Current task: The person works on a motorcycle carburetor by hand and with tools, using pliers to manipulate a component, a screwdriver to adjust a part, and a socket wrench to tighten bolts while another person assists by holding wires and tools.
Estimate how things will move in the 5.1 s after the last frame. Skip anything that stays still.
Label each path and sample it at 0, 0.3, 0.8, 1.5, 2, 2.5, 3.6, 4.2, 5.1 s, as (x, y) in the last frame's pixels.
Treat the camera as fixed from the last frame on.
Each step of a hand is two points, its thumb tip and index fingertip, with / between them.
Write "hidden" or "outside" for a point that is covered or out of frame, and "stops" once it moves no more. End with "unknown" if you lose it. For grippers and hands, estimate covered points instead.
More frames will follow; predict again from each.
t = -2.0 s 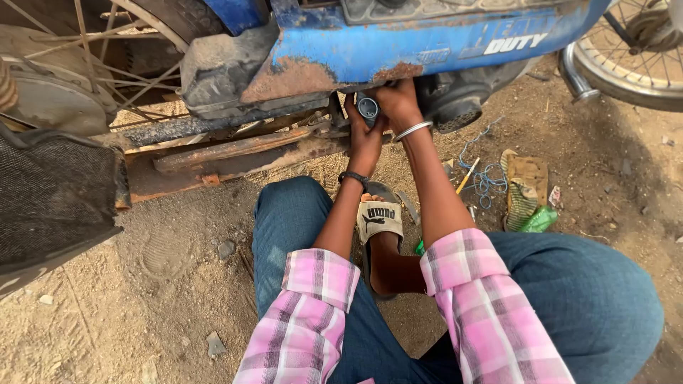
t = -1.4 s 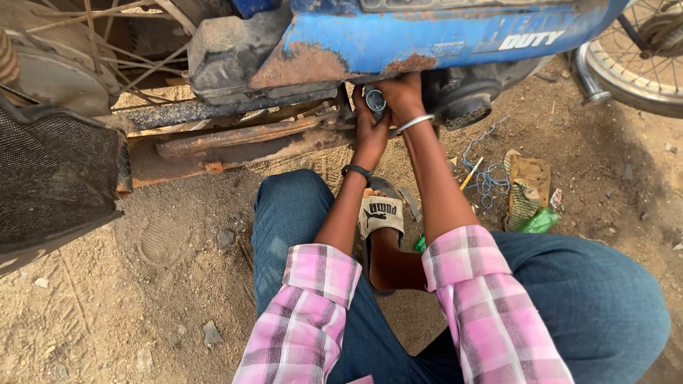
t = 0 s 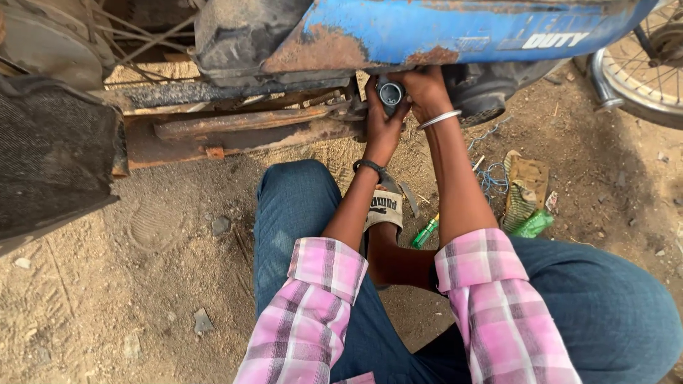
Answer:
grey metal carburetor: (391, 94) (390, 95) (394, 116) (394, 116) (394, 116) (394, 116) (395, 152) (368, 143) (366, 144)
steel pliers: hidden hidden hidden hidden (480, 267) (480, 267) (480, 267) (480, 283) (618, 298)
left hand: (410, 101)/(377, 73) (409, 103)/(379, 73) (381, 149)/(390, 137) (509, 339)/(435, 216) (450, 185)/(454, 150) (394, 175)/(385, 189) (397, 127)/(412, 142) (392, 132)/(414, 155) (391, 136)/(408, 155)
right hand: (391, 76)/(406, 57) (386, 75)/(401, 55) (399, 137)/(407, 120) (501, 275)/(428, 272) (619, 155)/(582, 183) (408, 128)/(445, 111) (425, 171)/(464, 138) (489, 300)/(495, 293) (590, 296)/(584, 293)

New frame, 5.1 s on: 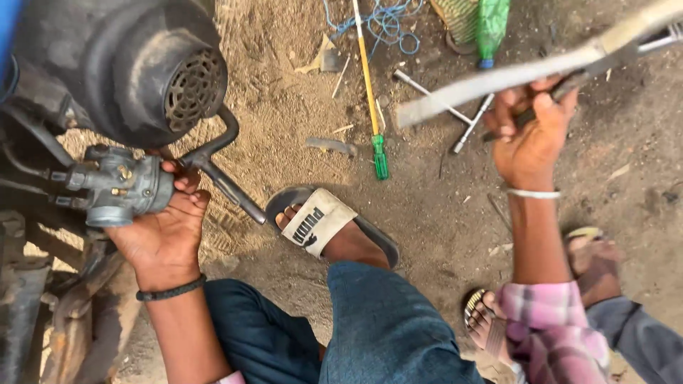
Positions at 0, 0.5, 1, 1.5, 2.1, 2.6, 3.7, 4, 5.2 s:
grey metal carburetor: (123, 186) (140, 126) (183, 41) outside outside outside outside outside outside
steel pliers: (582, 66) (479, 105) (189, 149) (17, 185) (33, 150) (41, 136) (76, 223) (63, 282) (64, 259)
left hand: (98, 183)/(150, 167) (60, 188)/(114, 136) (62, 142)/(100, 91) (92, 100)/(91, 72) (102, 85)/(106, 57) (72, 102)/(77, 73) (58, 87)/(70, 49) (54, 83)/(67, 52) (89, 143)/(115, 99)
right hand: (538, 90)/(527, 92) (480, 149)/(483, 115) (299, 200)/(252, 170) (104, 194)/outside (103, 155)/(6, 150) (77, 129)/(11, 138) (138, 270)/(138, 224) (100, 328)/(118, 281) (64, 278)/(76, 285)

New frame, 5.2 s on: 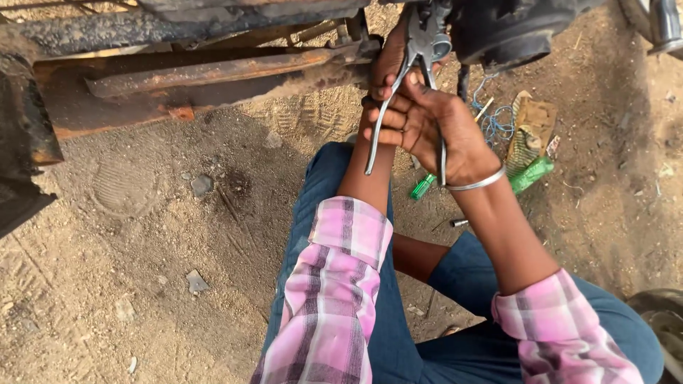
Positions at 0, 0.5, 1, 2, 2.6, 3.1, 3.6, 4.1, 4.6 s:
grey metal carburetor: (435, 41) (427, 41) (434, 39) (419, 41) (431, 53) (421, 52) (422, 51) (425, 54) (433, 52)
steel pliers: (416, 69) (400, 60) (513, 95) (498, 41) (499, 50) (494, 55) (489, 53) (476, 51) (479, 50)
left hand: (393, 36)/(424, 45) (382, 53)/(416, 57) (408, 3)/(456, 22) (394, 16)/(438, 47) (410, 25)/(448, 62) (398, 26)/(443, 60) (404, 27)/(445, 61) (403, 24)/(448, 50) (412, 19)/(449, 52)
right hand: (411, 76)/(391, 82) (394, 59)/(372, 70) (523, 132)/(491, 107) (525, 78)/(519, 16) (524, 95)/(515, 61) (522, 100)/(515, 73) (520, 89)/(506, 59) (520, 73)/(511, 49) (502, 80)/(509, 42)

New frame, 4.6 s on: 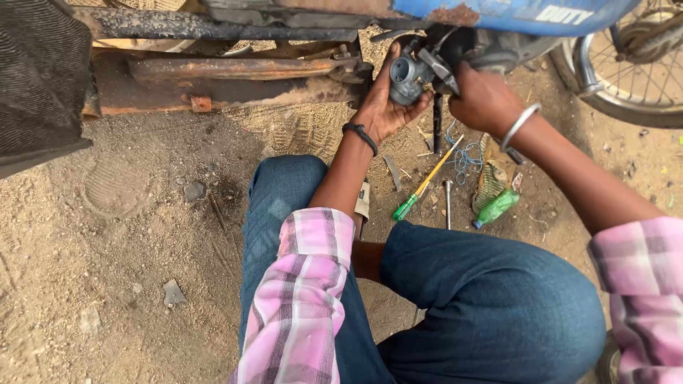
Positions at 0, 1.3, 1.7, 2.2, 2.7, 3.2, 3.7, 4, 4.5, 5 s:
grey metal carburetor: (409, 78) (401, 84) (401, 78) (400, 90) (381, 86) (366, 49) (382, 59) (369, 70) (349, 86) (396, 82)
steel pliers: (446, 77) (433, 87) (443, 112) (515, 125) (453, 157) (447, 90) (442, 67) (427, 76) (438, 76) (448, 81)
left hand: (391, 50)/(422, 79) (397, 49)/(409, 59) (395, 53)/(403, 58) (385, 60)/(421, 84) (356, 74)/(389, 73) (353, 43)/(380, 52) (349, 93)/(385, 100) (352, 101)/(386, 102) (324, 130)/(346, 120) (391, 88)/(386, 71)
right hand: (466, 100)/(469, 71) (441, 103)/(446, 92) (428, 93)/(443, 91) (509, 147)/(499, 145) (445, 198)/(455, 191) (467, 149)/(429, 111) (456, 108)/(426, 75) (443, 120)/(406, 84) (462, 117)/(412, 82) (461, 116)/(417, 92)

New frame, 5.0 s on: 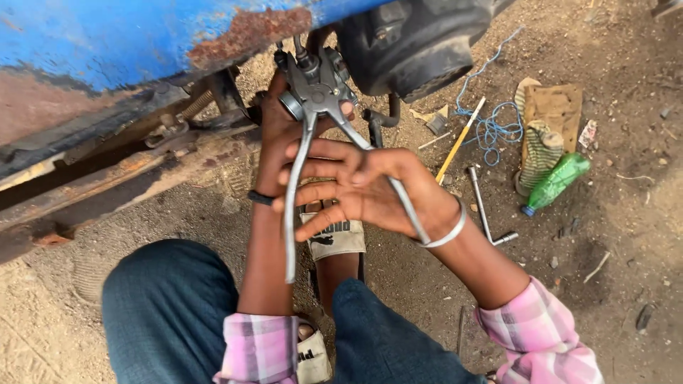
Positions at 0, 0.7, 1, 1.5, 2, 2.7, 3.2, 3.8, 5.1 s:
grey metal carburetor: (315, 83) (312, 99) (310, 98) (320, 103) (303, 105) (317, 101) (313, 104) (318, 104) (311, 104)
steel pliers: (321, 119) (320, 143) (312, 140) (338, 136) (320, 144) (328, 146) (324, 146) (328, 147) (306, 148)
left hand: (300, 104)/(302, 66) (323, 113)/(304, 78) (334, 129)/(314, 93) (328, 126)/(324, 76) (310, 137)/(305, 73) (327, 133)/(313, 71) (309, 159)/(297, 79) (301, 145)/(309, 78) (276, 173)/(263, 142)
right hand: (353, 178)/(279, 155) (310, 135)/(297, 169) (304, 128)/(284, 159) (340, 126)/(299, 159) (313, 166)/(285, 150) (315, 140)/(304, 156) (315, 139)/(302, 153) (320, 139)/(305, 151) (295, 142)/(276, 148)

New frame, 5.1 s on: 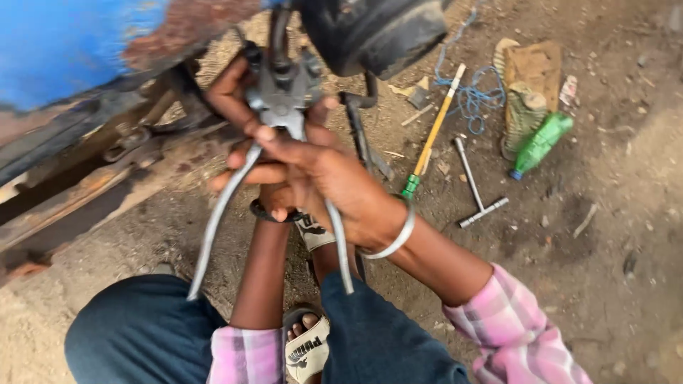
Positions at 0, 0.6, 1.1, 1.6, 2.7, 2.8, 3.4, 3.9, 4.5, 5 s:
grey metal carburetor: (283, 85) (278, 73) (296, 86) (290, 90) (288, 82) (287, 82) (290, 80) (287, 80) (286, 78) (305, 79)
steel pliers: (281, 134) (279, 147) (370, 166) (357, 165) (312, 130) (309, 122) (292, 121) stops
left hand: (254, 164)/(235, 132) (233, 150)/(244, 85) (213, 140)/(260, 37) (270, 138)/(247, 46) (331, 108)/(270, 39) (333, 107)/(272, 38) (334, 109)/(277, 43) (330, 106)/(272, 45) (324, 113)/(287, 69) (261, 142)/(285, 124)
right hand: (266, 129)/(248, 137) (273, 164)/(234, 134) (344, 184)/(328, 160) (335, 167)/(320, 150) (379, 197)/(314, 158) (374, 190)/(308, 152) (345, 212)/(310, 178) (337, 193)/(278, 144) (305, 169)/(260, 146) (295, 161)/(265, 136)

